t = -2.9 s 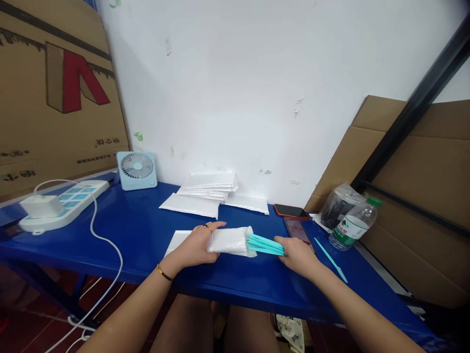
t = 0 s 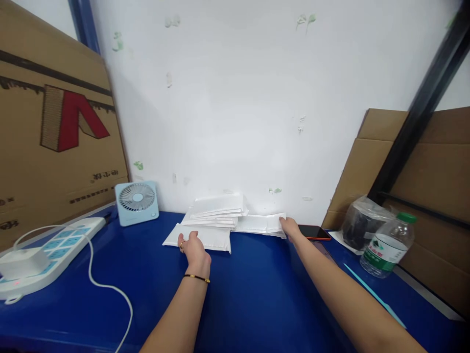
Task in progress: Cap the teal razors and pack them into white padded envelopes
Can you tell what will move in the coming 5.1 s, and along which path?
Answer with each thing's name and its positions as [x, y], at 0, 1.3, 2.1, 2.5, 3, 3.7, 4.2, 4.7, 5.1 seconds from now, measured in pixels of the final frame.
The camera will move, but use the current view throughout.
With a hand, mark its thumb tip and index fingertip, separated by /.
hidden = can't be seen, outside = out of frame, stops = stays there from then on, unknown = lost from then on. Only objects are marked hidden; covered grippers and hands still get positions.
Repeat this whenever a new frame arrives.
white padded envelope: [200, 237] [200, 237] [200, 237] [198, 237] [238, 253] [249, 264] [264, 235] [254, 231] [226, 227]
left hand: [196, 231]/[182, 234] [155, 212]/[118, 209] [141, 212]/[114, 216] [182, 220]/[171, 225] [211, 261]/[204, 254] [239, 282]/[241, 260] [272, 235]/[275, 232] [240, 240]/[250, 226] [218, 237]/[229, 222]
right hand: [279, 217]/[279, 217] [271, 247]/[270, 236] [273, 248]/[270, 237] [273, 248]/[271, 238] [275, 269]/[270, 238] [282, 258]/[277, 251] [285, 237]/[278, 237] [285, 237]/[285, 249] [281, 242]/[280, 250]

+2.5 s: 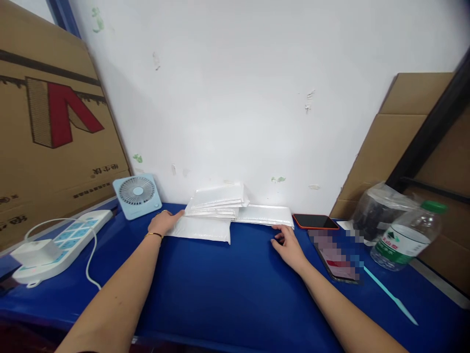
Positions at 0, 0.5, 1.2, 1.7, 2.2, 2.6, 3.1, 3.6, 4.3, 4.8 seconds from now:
white padded envelope: [197, 228] [233, 246] [247, 256] [263, 227] [250, 225] [220, 221] [241, 227] [247, 232] [202, 236] [200, 243]
left hand: [182, 212]/[172, 216] [206, 254]/[199, 247] [236, 272]/[239, 251] [269, 228]/[273, 225] [235, 233]/[247, 218] [211, 230]/[224, 215] [224, 236]/[237, 214] [236, 237]/[245, 223] [216, 252]/[216, 224] [221, 246]/[218, 240]
right hand: [274, 239]/[272, 229] [273, 261]/[269, 230] [282, 250]/[277, 243] [286, 228]/[279, 228] [286, 228]/[286, 240] [282, 233]/[281, 242] [294, 230]/[289, 225] [277, 246]/[275, 242] [282, 247]/[274, 236] [285, 253]/[278, 251]

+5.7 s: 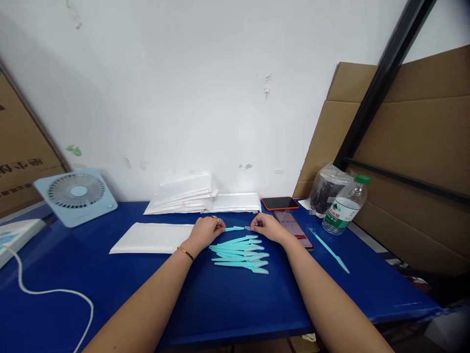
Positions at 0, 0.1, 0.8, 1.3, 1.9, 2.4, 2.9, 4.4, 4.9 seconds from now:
teal razor: hidden hidden hidden [239, 242] [239, 237] [236, 231] hidden hidden hidden
teal razor: hidden hidden hidden hidden [243, 246] [242, 246] [233, 233] hidden hidden
left hand: [223, 228]/[224, 227] [223, 228]/[224, 223] [226, 233]/[224, 236] [232, 240]/[228, 240] [231, 237]/[228, 241] [234, 246]/[230, 244] [227, 238]/[223, 234] [233, 249]/[229, 248] [235, 260]/[231, 253]
right hand: [253, 227]/[253, 227] [253, 226]/[253, 227] [252, 234]/[253, 234] [258, 243]/[256, 240] [253, 238]/[254, 236] [259, 252]/[261, 247] [256, 232]/[256, 231] [259, 253]/[260, 248] [261, 256]/[260, 251]

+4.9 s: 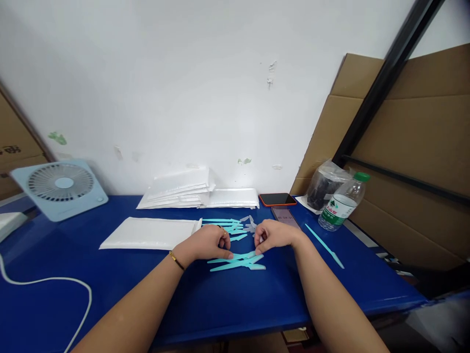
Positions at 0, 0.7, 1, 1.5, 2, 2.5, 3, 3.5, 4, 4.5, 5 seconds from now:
teal razor: [241, 255] [240, 253] [237, 242] [233, 237] hidden hidden hidden hidden hidden hidden hidden
teal razor: [236, 264] [236, 264] [236, 264] [236, 264] [235, 267] [235, 236] hidden hidden hidden hidden hidden
left hand: [232, 257]/[228, 250] [231, 257]/[228, 252] [228, 245]/[223, 245] [226, 240]/[222, 238] [231, 238]/[230, 223] [230, 234]/[226, 238] [234, 258]/[230, 256] [241, 255]/[241, 230] [243, 253]/[243, 233] [220, 223]/[218, 228] [220, 221]/[219, 225]
right hand: [259, 254]/[257, 248] [256, 246]/[256, 241] [253, 248]/[253, 244] [259, 231]/[259, 230] [259, 263]/[255, 254] [257, 234]/[257, 233] [260, 264]/[259, 255] [259, 221]/[255, 222] [251, 222]/[248, 223] [251, 220]/[250, 219] [251, 216]/[247, 217]

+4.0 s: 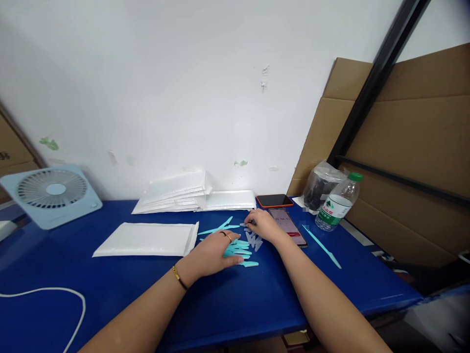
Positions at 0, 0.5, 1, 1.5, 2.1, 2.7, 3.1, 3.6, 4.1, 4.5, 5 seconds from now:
left hand: [241, 257]/[240, 236] [218, 226]/[216, 231] [217, 224]/[216, 228] [221, 227]/[220, 221] [223, 232]/[221, 233] [228, 244]/[225, 245] [219, 241]/[222, 244] [225, 230]/[228, 234] [232, 253]/[230, 250] [228, 230]/[226, 233] [228, 227]/[225, 230]
right hand: [248, 225]/[246, 225] [249, 222]/[247, 221] [248, 219]/[245, 219] [252, 219]/[247, 218] [243, 228]/[241, 228] [245, 235]/[245, 233] [251, 234]/[248, 234] [243, 231]/[240, 233] [249, 243]/[247, 239] [251, 215]/[247, 210] [246, 213]/[244, 211]

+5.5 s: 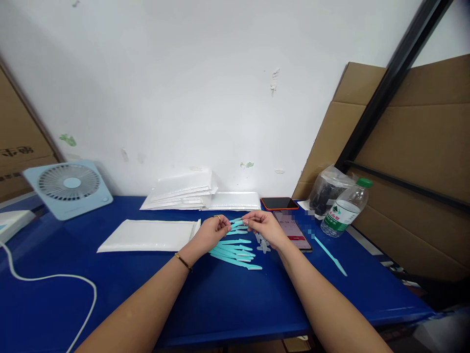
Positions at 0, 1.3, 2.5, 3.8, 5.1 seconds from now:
left hand: [231, 226]/[230, 229] [228, 235]/[226, 236] [230, 240]/[227, 241] [229, 236]/[226, 237] [232, 245]/[229, 248]
right hand: [245, 222]/[243, 221] [250, 236]/[249, 235] [252, 243]/[251, 240] [255, 241]/[255, 241] [262, 238]/[262, 236]

